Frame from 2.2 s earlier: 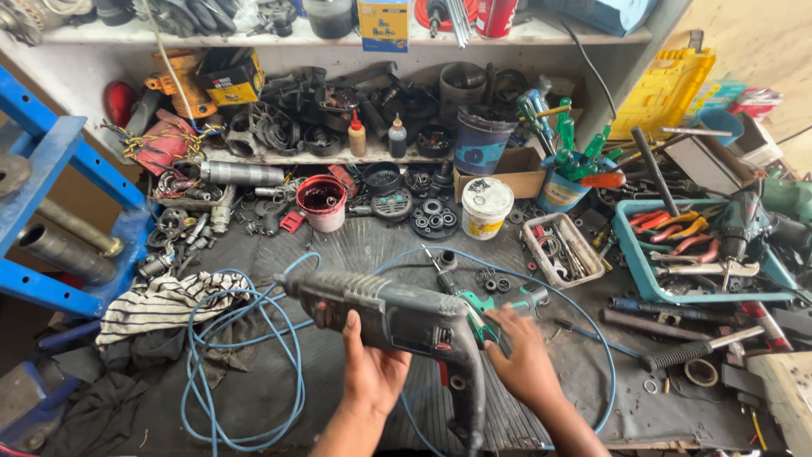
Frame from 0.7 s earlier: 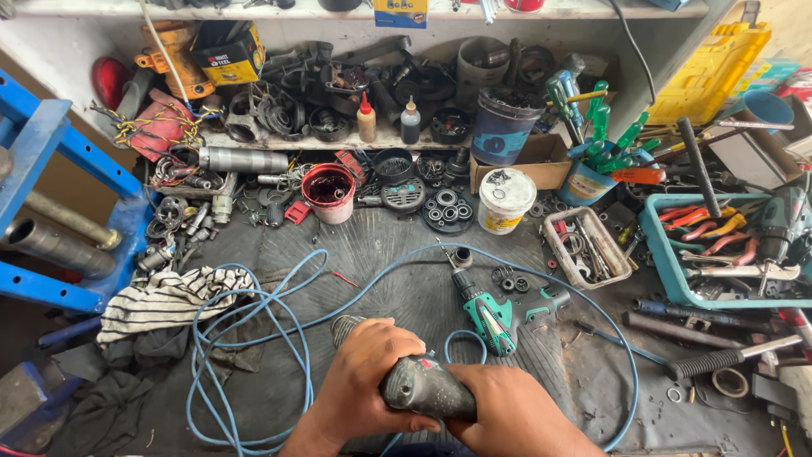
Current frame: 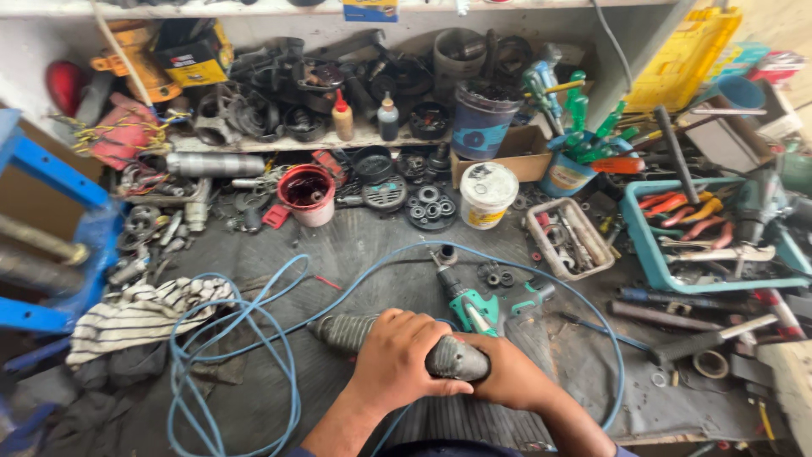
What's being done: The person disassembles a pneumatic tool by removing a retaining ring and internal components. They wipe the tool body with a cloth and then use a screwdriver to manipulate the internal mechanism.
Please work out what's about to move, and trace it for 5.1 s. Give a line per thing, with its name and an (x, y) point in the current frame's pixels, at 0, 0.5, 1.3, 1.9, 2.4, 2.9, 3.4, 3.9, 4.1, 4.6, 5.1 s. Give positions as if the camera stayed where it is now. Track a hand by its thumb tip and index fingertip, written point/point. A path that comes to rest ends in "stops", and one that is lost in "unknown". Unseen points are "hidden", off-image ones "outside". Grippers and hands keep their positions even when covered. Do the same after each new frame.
grey corded rotary hammer drill: (406, 348) (412, 344) (407, 339) (397, 332) (394, 331) (393, 330) (391, 332) (389, 339) (388, 340) (391, 332) (392, 330)
long orange-handled screwdriver: (610, 165) (610, 165) (670, 164) (610, 354) (608, 359) (611, 368) (605, 390) (603, 408) (602, 411) (607, 395) (605, 368)
left hand: (471, 395)/(444, 335) (473, 381)/(447, 325) (458, 379)/(436, 324) (477, 354)/(465, 322) (465, 344)/(461, 326) (463, 346)/(455, 306) (462, 348)/(454, 313) (461, 355)/(449, 328) (460, 352)/(448, 325) (463, 338)/(453, 311) (463, 335)/(452, 307)
right hand: (459, 388)/(445, 340) (464, 379)/(458, 332) (708, 169)/(710, 157) (729, 358)/(690, 380) (731, 369)/(688, 392) (739, 387)/(704, 372) (732, 419)/(692, 428) (730, 426)/(695, 448) (740, 433)/outside (728, 420)/(703, 438) (722, 389)/(701, 381)

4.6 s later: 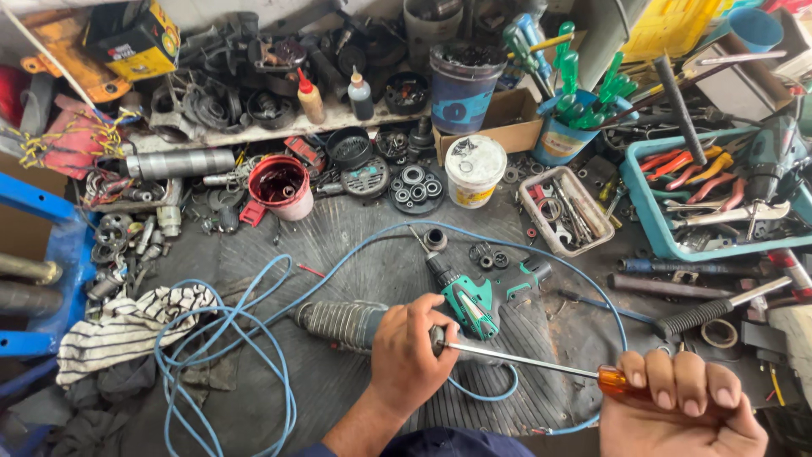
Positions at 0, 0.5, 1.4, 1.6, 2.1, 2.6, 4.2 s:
long orange-handled screwdriver: (606, 378) (603, 354) (607, 367) (601, 337) (604, 336) (609, 341) (611, 338)
left hand: (454, 328)/(440, 303) (454, 324)/(439, 298) (453, 318)/(440, 290) (454, 318)/(441, 288) (455, 318)/(442, 286) (455, 312)/(443, 287) (459, 310)/(446, 283)
right hand: (736, 396)/(709, 416) (730, 367)/(707, 360) (744, 384)/(714, 415) (721, 346)/(700, 360) (727, 345)/(707, 357) (728, 361)/(701, 375) (726, 353)/(707, 358)

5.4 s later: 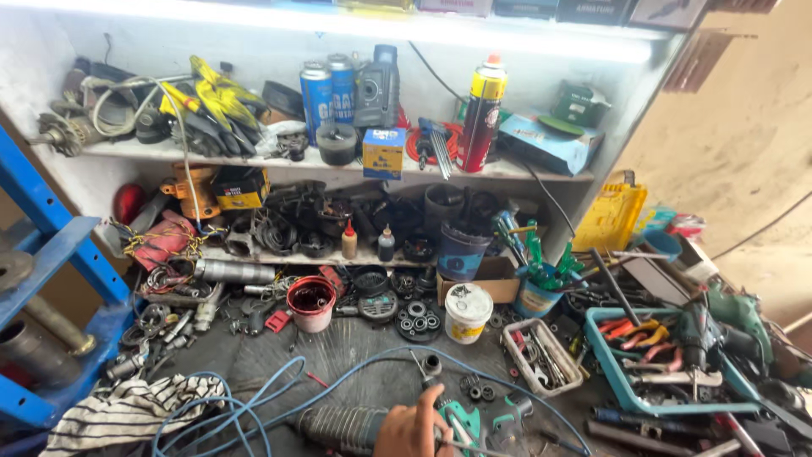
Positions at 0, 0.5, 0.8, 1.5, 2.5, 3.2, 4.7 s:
left hand: (445, 429)/(438, 387) (443, 436)/(437, 388) (446, 437)/(439, 389) (445, 439)/(439, 397) (452, 443)/(441, 417) stops

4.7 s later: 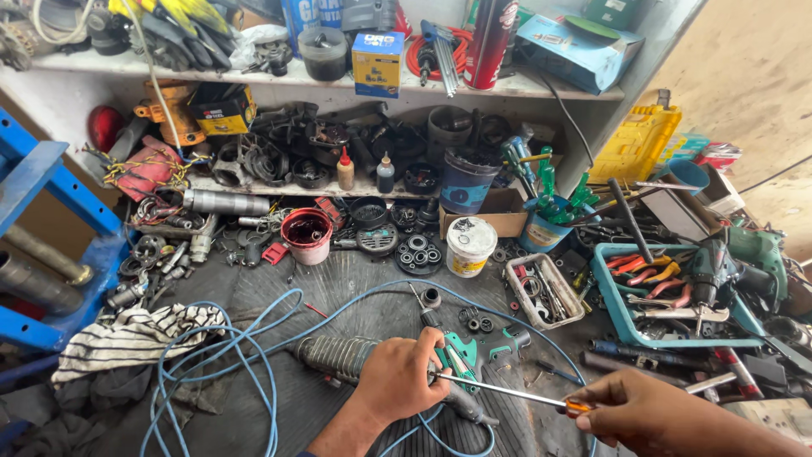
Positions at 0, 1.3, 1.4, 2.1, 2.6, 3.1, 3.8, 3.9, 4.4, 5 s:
long orange-handled screwdriver: (574, 406) (574, 395) (571, 394) (575, 394) (576, 396) (574, 394) (573, 387) (573, 388) (572, 386) (579, 404)
left hand: (448, 372)/(440, 344) (458, 384)/(456, 378) (458, 383)/(455, 377) (456, 383)/(454, 376) (452, 382)/(457, 373) (451, 381)/(457, 373) (456, 379)/(455, 372) (456, 378)/(455, 371) (460, 387)/(455, 372) (461, 382)/(457, 374)
right hand: (580, 427)/(562, 402) (587, 415)/(572, 394) (603, 411)/(576, 376) (604, 409)/(598, 394) (603, 412)/(595, 400) (605, 394)/(588, 385) (615, 414)/(580, 372) (618, 409)/(589, 368) (638, 425)/(608, 387) (648, 432)/(674, 372)

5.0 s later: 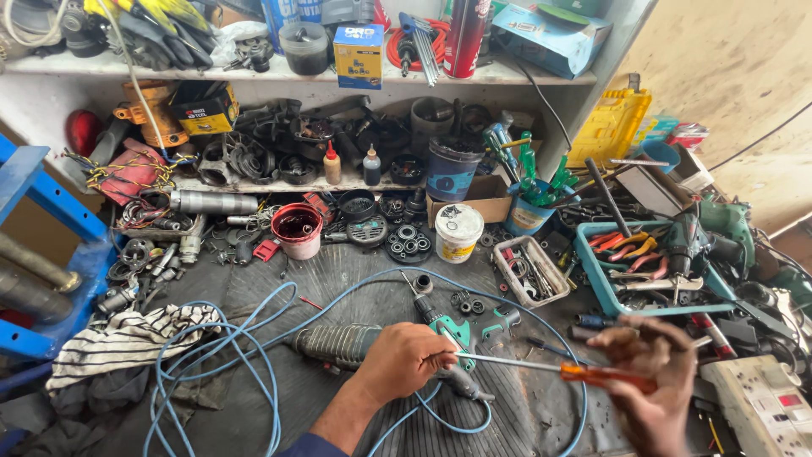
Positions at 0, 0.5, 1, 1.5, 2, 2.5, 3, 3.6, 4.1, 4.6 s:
long orange-handled screwdriver: (567, 371) (565, 375) (561, 361) (561, 350) (564, 363) (562, 349) (563, 345) (575, 351) (547, 366) (554, 368)
left hand: (456, 360)/(451, 353) (457, 363)/(451, 351) (450, 373)/(450, 325) (453, 360)/(444, 355) (453, 360)/(442, 352) (449, 363)/(441, 351) (438, 361)/(436, 343) (430, 362)/(432, 349) (441, 364)/(442, 353) (439, 368)/(446, 356)
right hand: (631, 390)/(652, 335) (551, 369)/(547, 344) (537, 361)/(539, 360) (543, 358)/(540, 335) (537, 360)/(538, 358) (543, 359)/(539, 336) (541, 359)/(542, 336) (555, 356)/(557, 329) (547, 374)/(551, 349) (450, 370)/(444, 366)

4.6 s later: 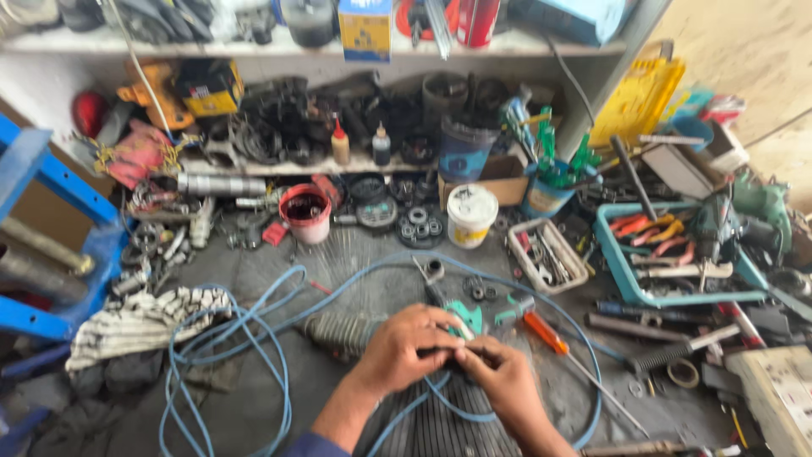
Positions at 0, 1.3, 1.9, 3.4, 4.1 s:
grey corded rotary hammer drill: (378, 339) (387, 344) (345, 364) (403, 338) (400, 339)
long orange-handled screwdriver: (571, 358) (571, 358) (571, 358) (576, 323) (597, 400)
left hand: (451, 355)/(458, 343) (444, 342)/(433, 332) (282, 340)/(296, 328) (454, 335)/(444, 325) (452, 332)/(443, 325)
right hand: (461, 356)/(455, 352) (492, 372)/(495, 348) (464, 394)/(467, 372) (575, 330)/(579, 303) (676, 399)/(665, 405)

